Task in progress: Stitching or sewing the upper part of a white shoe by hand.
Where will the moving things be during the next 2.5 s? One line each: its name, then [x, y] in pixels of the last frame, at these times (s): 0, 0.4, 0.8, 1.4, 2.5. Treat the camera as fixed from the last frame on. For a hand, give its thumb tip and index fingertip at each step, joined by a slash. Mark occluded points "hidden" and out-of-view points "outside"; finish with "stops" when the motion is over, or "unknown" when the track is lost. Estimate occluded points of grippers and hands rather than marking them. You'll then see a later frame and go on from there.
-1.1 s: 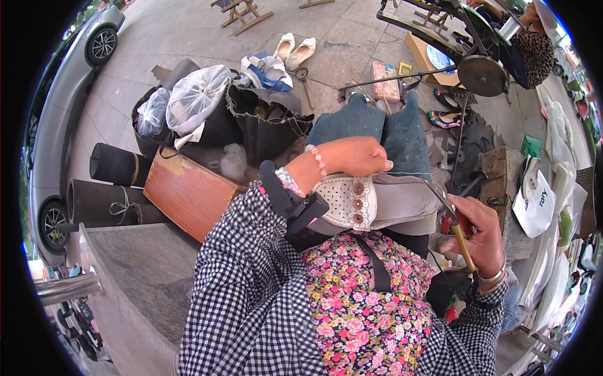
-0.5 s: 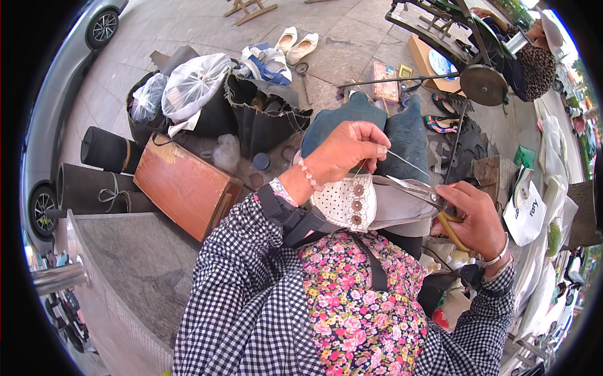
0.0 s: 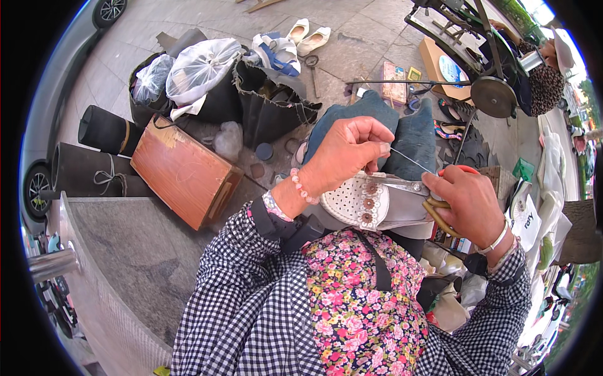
scissors with yellow and red handles: [422, 190] [419, 183] [417, 182] [422, 185] [223, 160]
white sewing thread: [409, 159] [404, 156] [405, 162] [407, 154] [372, 153]
left hand: [386, 148]/[392, 143] [388, 151]/[394, 145] [394, 159]/[401, 153] [389, 142]/[395, 135] [233, 177]/[232, 160]
right hand: [435, 206]/[433, 180] [440, 188]/[433, 174] [439, 184]/[430, 169] [439, 193]/[433, 174] [407, 275]/[435, 177]

